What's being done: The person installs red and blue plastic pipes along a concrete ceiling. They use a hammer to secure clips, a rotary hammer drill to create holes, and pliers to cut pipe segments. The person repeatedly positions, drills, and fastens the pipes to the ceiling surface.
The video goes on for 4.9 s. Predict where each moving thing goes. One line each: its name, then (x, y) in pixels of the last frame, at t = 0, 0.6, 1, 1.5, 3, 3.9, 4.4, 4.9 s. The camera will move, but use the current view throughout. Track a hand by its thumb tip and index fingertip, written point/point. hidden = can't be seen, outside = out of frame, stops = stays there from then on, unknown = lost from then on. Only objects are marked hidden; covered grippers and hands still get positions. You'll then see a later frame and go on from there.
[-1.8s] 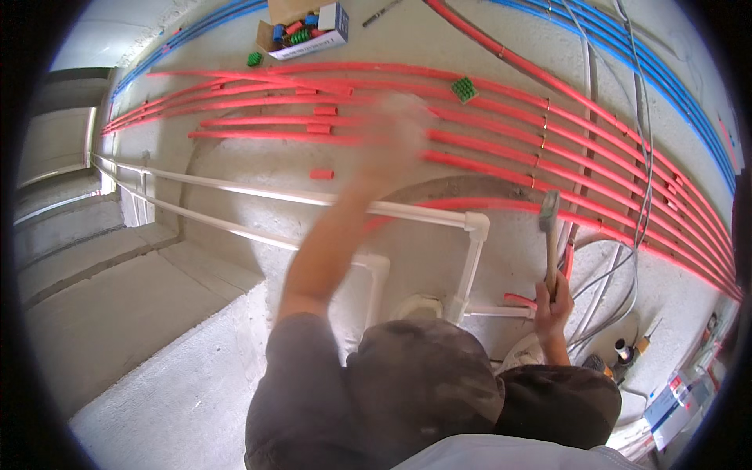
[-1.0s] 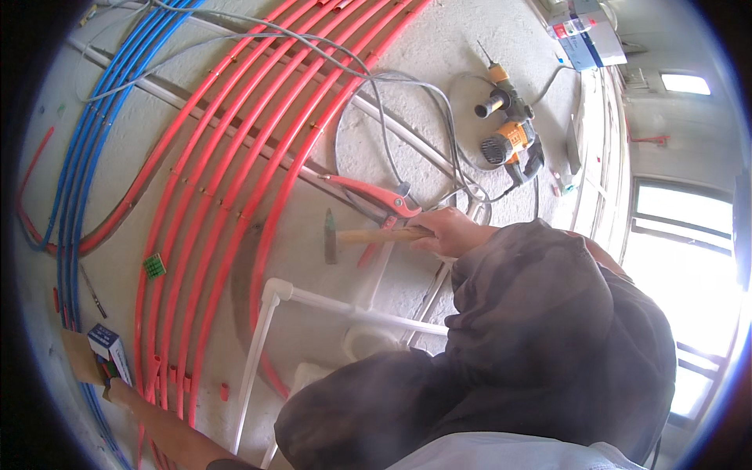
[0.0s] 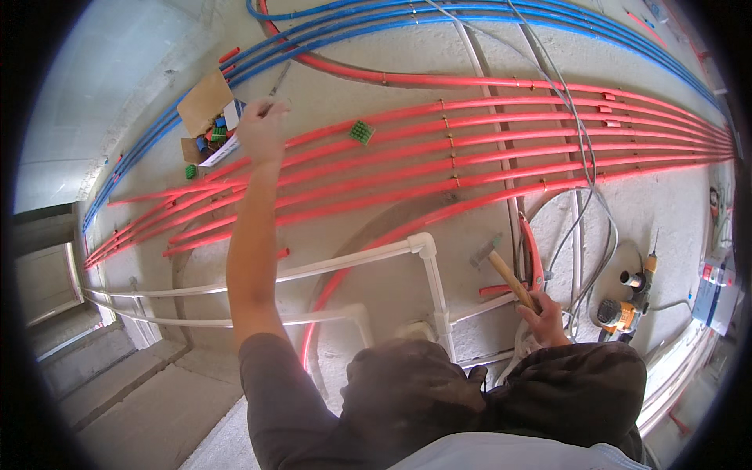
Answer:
wooden-handled hammer: (506, 275) (505, 270) (498, 272) (495, 261) (494, 265) (486, 224) (503, 242) (496, 267)
small brass pipe clip: (266, 110) (296, 113) hidden hidden (439, 209) (451, 205) (457, 203) (457, 203)
left hand: (279, 106)/(275, 107) (294, 103)/(289, 111) (340, 133)/(336, 127) (405, 176)/(408, 172) (450, 212)/(445, 185) (458, 206)/(443, 174) (393, 249)/(385, 237) (336, 286)/(326, 280)
right hand: (520, 310)/(527, 296) (523, 308)/(528, 295) (518, 305)/(526, 291) (505, 278)/(506, 259) (499, 283)/(503, 259) (499, 262)/(500, 236) (511, 271)/(513, 249) (450, 230)/(441, 210)

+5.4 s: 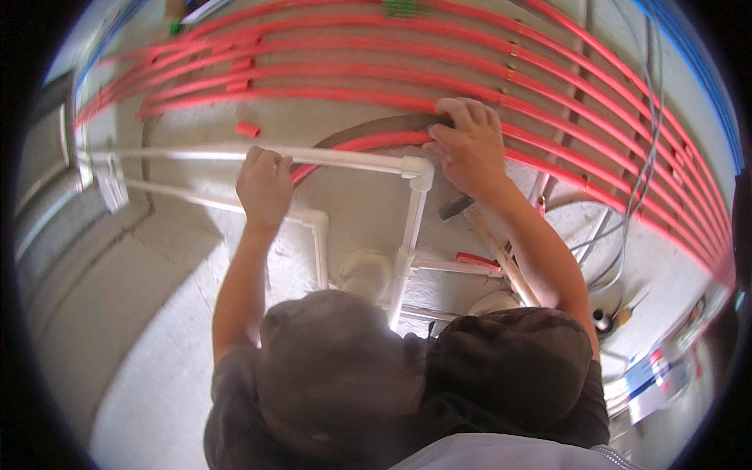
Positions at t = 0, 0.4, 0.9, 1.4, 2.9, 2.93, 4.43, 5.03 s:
wooden-handled hammer: (488, 239) (488, 239) (517, 202) (520, 187) (508, 171) (507, 166) (488, 213) (488, 213)
long curved red plastic pipe: (301, 173) (436, 140) (269, 248) (264, 258) (274, 250) (275, 248) (247, 282) (242, 286)
left hand: (287, 160)/(282, 160) (409, 148)/(407, 143) (432, 147)/(432, 141) (427, 148)/(431, 141) (429, 146)/(435, 138) (427, 145)/(434, 137) (322, 387)/(318, 376) (264, 294)/(255, 292)
right hand: (434, 149)/(438, 136) (478, 219)/(489, 196) (497, 251)/(497, 231) (512, 248)/(525, 234) (520, 229)/(535, 226) (518, 229)/(532, 226) (328, 175)/(313, 159) (328, 215)/(300, 193)

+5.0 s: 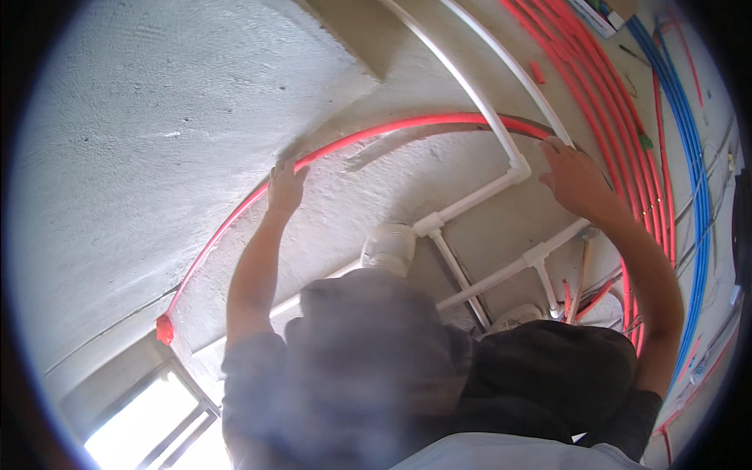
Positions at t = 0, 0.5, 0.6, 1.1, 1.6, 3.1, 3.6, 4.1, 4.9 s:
long curved red plastic pipe: (364, 133) (375, 140) (373, 145) (361, 158) (344, 173) (318, 190) (323, 191) (343, 172) (338, 176)
left hand: (306, 169)/(294, 158) (296, 180)/(291, 176) (296, 187)/(291, 185) (301, 202)/(295, 201) (308, 203)/(303, 200) (297, 212)/(290, 206) stops
right hand: (546, 176)/(542, 143) (447, 128)/(451, 122) (443, 132)/(451, 126) (437, 134)/(450, 128) (408, 144)/(412, 135) (356, 172)/(347, 163) (348, 182)/(341, 173) (379, 161)/(387, 150) (390, 152)/(391, 149)

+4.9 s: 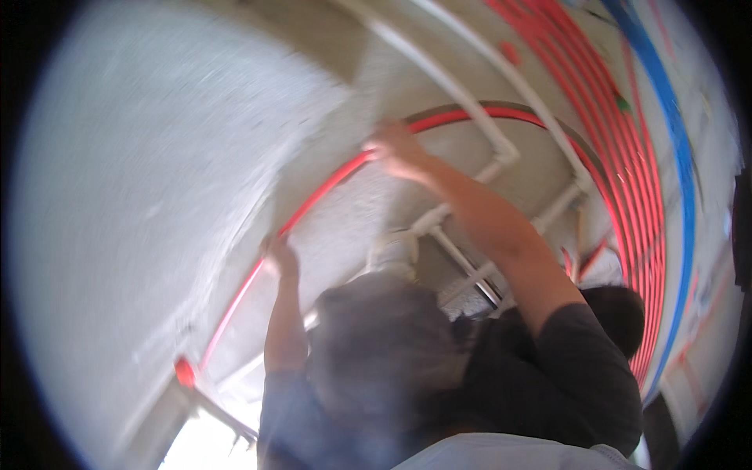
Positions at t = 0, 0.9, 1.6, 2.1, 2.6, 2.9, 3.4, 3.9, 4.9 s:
orange and grey rotary hammer drill: hidden hidden hidden (552, 369) (552, 369) (577, 345) (595, 400) (311, 379) (470, 296)
long curved red plastic pipe: (323, 189) (305, 211) (318, 202) (311, 167) (301, 172) (304, 190) (289, 218) (295, 214) (306, 198)
left hand: (285, 235)/(281, 232) (291, 240)/(290, 230) (295, 242)/(289, 223) (276, 230)/(274, 213) (268, 236)/(266, 218) (280, 238)/(277, 215) (287, 230)/(282, 221) stops
right hand: (372, 157)/(373, 153) (347, 174)/(342, 165) (349, 171)/(346, 163) (621, 257)/(629, 240) (508, 387)/(500, 388) (555, 369)/(548, 370) (625, 407)/(624, 404) (415, 449)/(433, 426) (532, 322)/(534, 310)

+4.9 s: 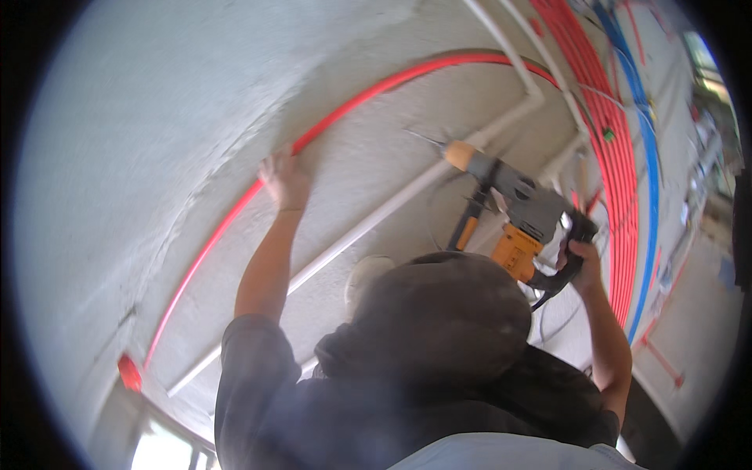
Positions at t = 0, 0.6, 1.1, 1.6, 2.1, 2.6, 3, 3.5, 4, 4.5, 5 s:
orange and grey rotary hammer drill: (524, 217) (504, 200) (504, 200) (504, 200) (504, 200) (504, 200) (520, 201) (209, 276) (164, 230) (202, 178) (257, 120)
long curved red plastic pipe: (323, 123) (319, 135) (337, 118) (290, 166) (296, 163) (296, 162) (294, 161) (301, 155) (305, 150) stops
left hand: (292, 162)/(291, 145) (295, 162)/(292, 146) (277, 172)/(271, 162) (266, 193)/(254, 189) (265, 181)/(261, 188) (264, 182)/(261, 191) (263, 180)/(260, 189) (267, 176)/(265, 184) stops
right hand: (575, 243)/(570, 237) (366, 91)/(359, 81) (302, 150)/(301, 144) (306, 149)/(306, 138) (309, 147)/(305, 134) (583, 192)/(577, 199) (589, 212)/(576, 210) (506, 264)/(529, 163) (202, 173)/(224, 130) (205, 123)/(233, 80) (254, 63)/(283, 20)

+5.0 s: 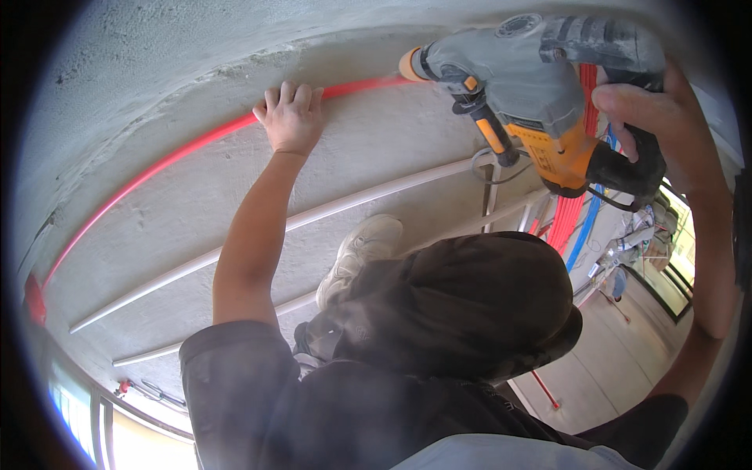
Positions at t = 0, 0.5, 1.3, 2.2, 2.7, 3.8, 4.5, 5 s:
orange and grey rotary hammer drill: (537, 94) (532, 110) (520, 101) (684, 252) (577, 341) (484, 331) stops
long curved red plastic pipe: (347, 88) (348, 86) (349, 86) (365, 84) (388, 61) (574, 268) stops
smartphone: hidden hidden hidden hidden hidden (399, 325) (512, 353) (484, 353)
left hand: (317, 92)/(308, 98) (319, 92)/(309, 96) (317, 91)/(307, 98) (307, 85)/(292, 85) (285, 70)/(262, 66) (546, 155)/(545, 131) (468, 365)/(476, 358) (476, 377)/(482, 374)
right hand: (601, 95)/(602, 75) (576, 136)/(582, 110) (537, 125)/(555, 110) (723, 288)/(710, 297) (564, 348)/(565, 345) (390, 325)/(402, 333) (513, 372)/(510, 355) (477, 367)/(490, 352)

